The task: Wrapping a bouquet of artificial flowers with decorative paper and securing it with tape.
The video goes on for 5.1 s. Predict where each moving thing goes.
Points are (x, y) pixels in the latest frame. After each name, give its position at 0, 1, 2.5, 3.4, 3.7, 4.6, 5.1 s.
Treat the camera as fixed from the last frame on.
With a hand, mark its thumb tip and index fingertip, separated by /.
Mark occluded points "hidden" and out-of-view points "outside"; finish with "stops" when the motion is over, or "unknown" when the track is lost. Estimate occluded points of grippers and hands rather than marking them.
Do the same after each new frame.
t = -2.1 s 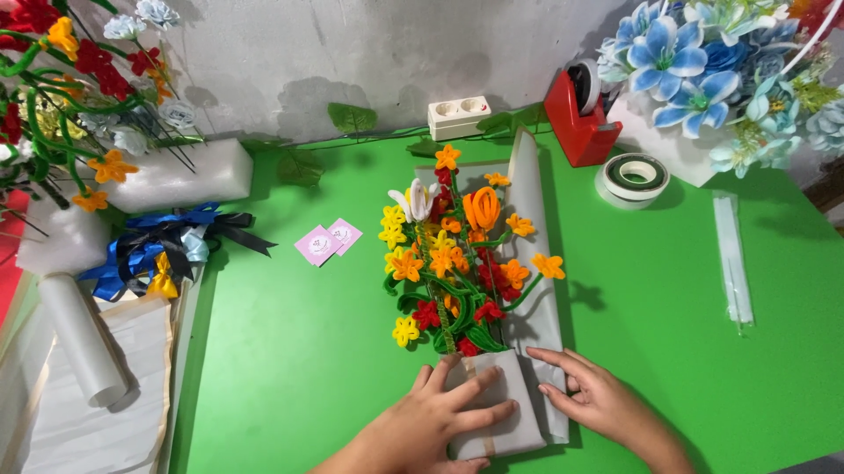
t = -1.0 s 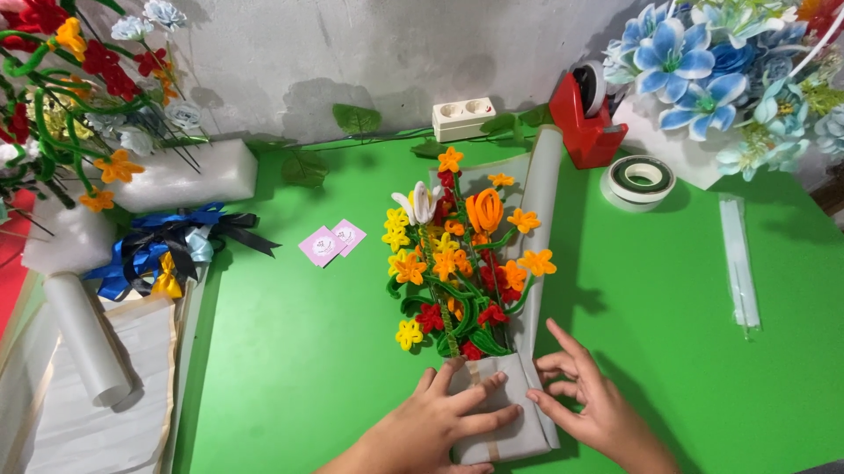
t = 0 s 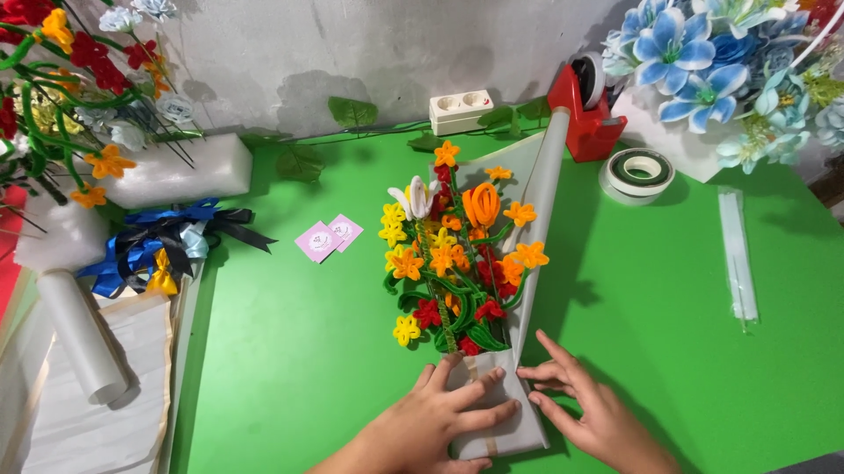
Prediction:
translucent gold-edged wrapping paper: (527, 283) (528, 282) (538, 275) (535, 270) (530, 267) stops
left hand: (489, 467)/(515, 411) (490, 467)/(516, 386) (494, 457)/(519, 392) (481, 414)/(518, 393) (484, 412)/(519, 393) (486, 417)/(519, 392) (486, 421)/(519, 391)
right hand: (537, 401)/(538, 337) (524, 428)/(528, 371) (540, 268)/(551, 232) (540, 242)/(541, 214) (545, 178)/(569, 152) (569, 171)/(598, 138) (561, 141)/(599, 100)

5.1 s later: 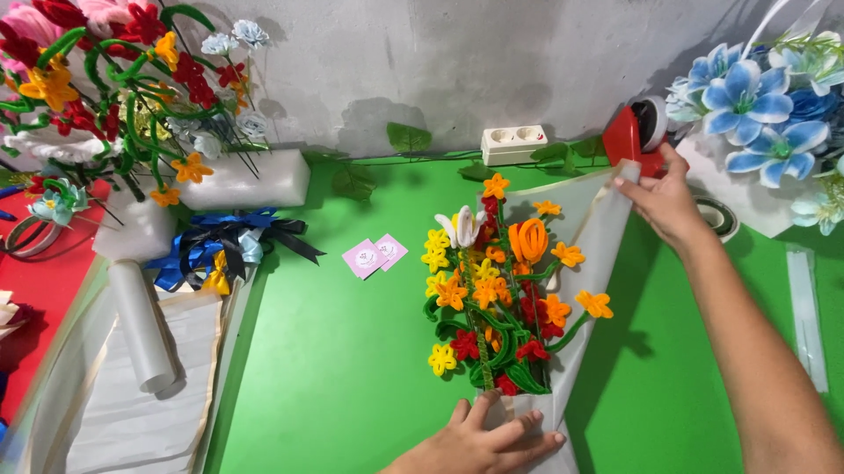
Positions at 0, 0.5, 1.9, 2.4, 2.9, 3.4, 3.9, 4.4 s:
right hand: (618, 184)/(661, 146) (629, 219)/(662, 189) (578, 343)/(572, 332) (589, 316)/(581, 309) (593, 301)/(582, 291) (589, 269)/(586, 264) (643, 205)/(604, 210) (592, 202)/(613, 184)

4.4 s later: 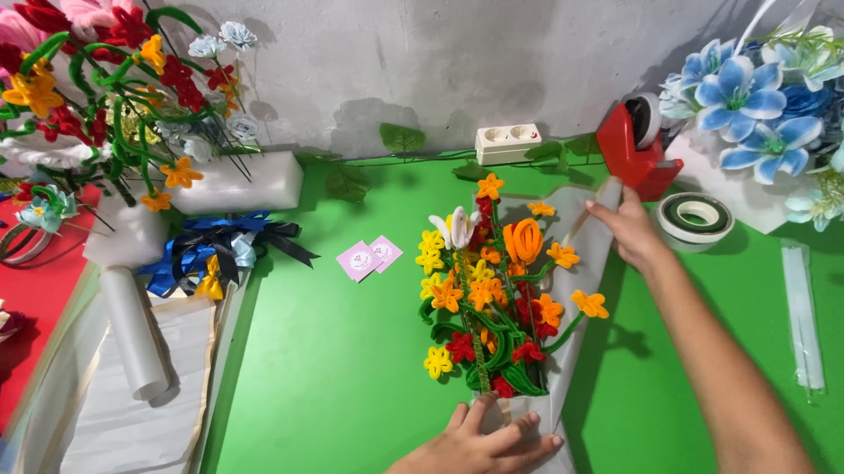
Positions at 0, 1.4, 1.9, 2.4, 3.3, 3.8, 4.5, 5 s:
left hand: (524, 466)/(555, 442) (512, 462)/(554, 442) outside/(561, 442) outside/(559, 441) outside/(546, 440) outside/(552, 440) (520, 450)/(557, 412) (526, 440)/(559, 416)
right hand: (589, 201)/(611, 182) (639, 329)/(619, 305) outside/(565, 419) outside/(566, 424) outside/(554, 451) outside/(555, 450) outside/(554, 454) (664, 350)/(637, 319)

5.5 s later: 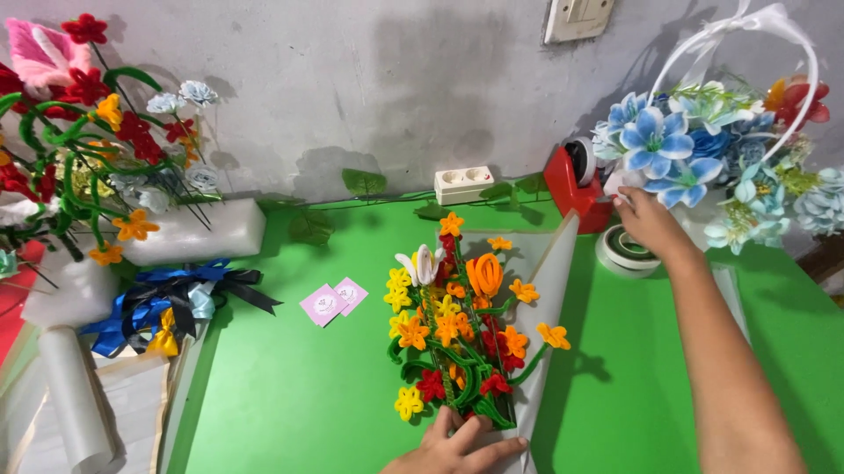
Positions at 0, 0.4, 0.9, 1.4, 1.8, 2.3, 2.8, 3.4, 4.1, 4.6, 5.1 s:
piece of clear tape: hidden hidden hidden hidden hidden hidden hidden hidden (602, 211) (594, 225) (599, 388)
left hand: (506, 473)/(524, 440) (509, 471)/(525, 438) (505, 465)/(522, 437) (507, 468)/(522, 437) (503, 462)/(521, 437) (504, 467)/(521, 437) (492, 463)/(520, 440) outside/(518, 441) outside/(522, 446) outside/(521, 444) outside/(524, 444)
right hand: (616, 199)/(618, 190) (612, 189)/(607, 196) (601, 183)/(603, 195) (603, 174)/(604, 179) (614, 177)/(610, 181) (617, 202)/(611, 204) (614, 210)/(607, 211) (608, 211)/(603, 214) (601, 214)/(597, 215) (605, 228)/(598, 224) (631, 389)/(599, 390)

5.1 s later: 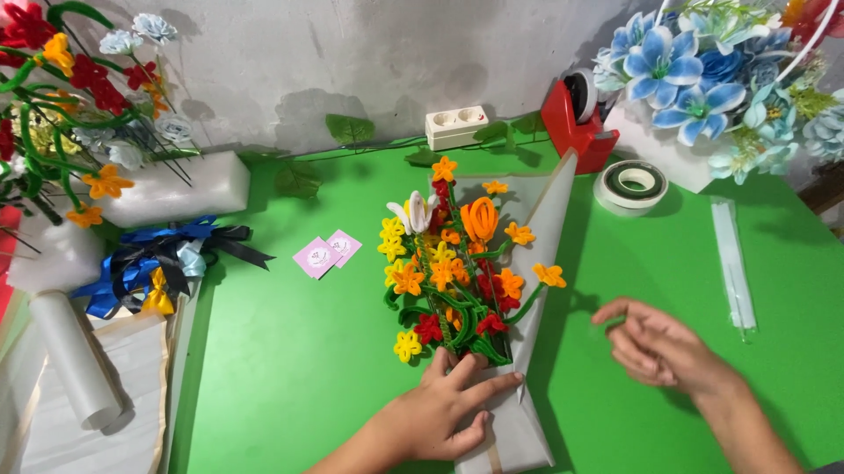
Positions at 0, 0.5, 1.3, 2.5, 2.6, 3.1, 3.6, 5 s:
piece of clear tape: (593, 321) (529, 377) (519, 379) (519, 384) (519, 384) (518, 385) (516, 383) hidden
left hand: (486, 414)/(519, 376) (488, 416)/(521, 378) (486, 423)/(519, 400) (484, 425)/(517, 404) (484, 425)/(517, 404) (484, 423)/(517, 402) (484, 424)/(516, 403) (483, 418)/(510, 382)
right hand: (625, 321)/(593, 324) (562, 380)/(535, 375) (544, 393)/(526, 344) (530, 386)/(522, 389) (529, 388)/(522, 389) (527, 392)/(509, 355) (516, 383)/(510, 323) (564, 315)/(559, 271)

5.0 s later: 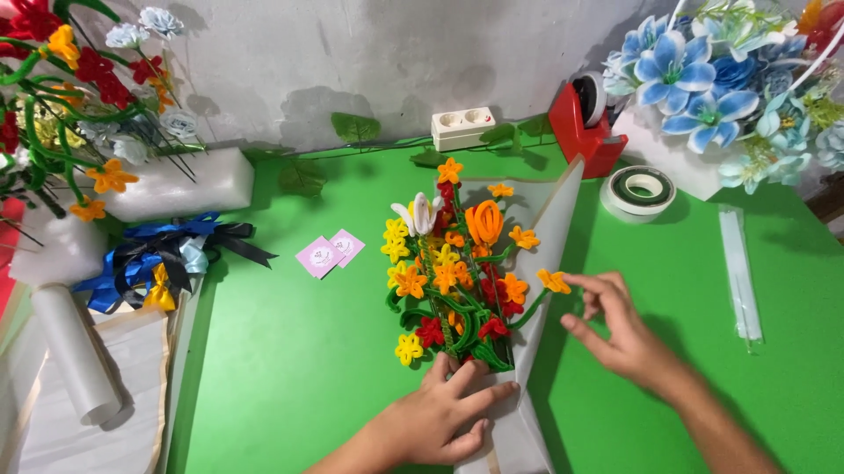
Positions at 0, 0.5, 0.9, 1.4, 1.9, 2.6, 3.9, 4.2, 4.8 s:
piece of clear tape: hidden hidden hidden hidden hidden hidden (605, 151) (606, 208) (545, 408)
left hand: (486, 423)/(514, 387) (485, 424)/(510, 402) (487, 416)/(509, 402) (490, 414)/(508, 403) (488, 416)/(508, 401) (485, 422)/(509, 402) (484, 421)/(512, 394) (485, 423)/(511, 393) outside/(542, 442)
right hand: (569, 320)/(565, 276) (623, 134)/(620, 131) (621, 126)/(619, 134) (615, 112)/(610, 118) (626, 120)/(622, 137) (621, 150)/(612, 156) (615, 158)/(607, 153) (629, 220)/(610, 212) (587, 415)/(548, 411)

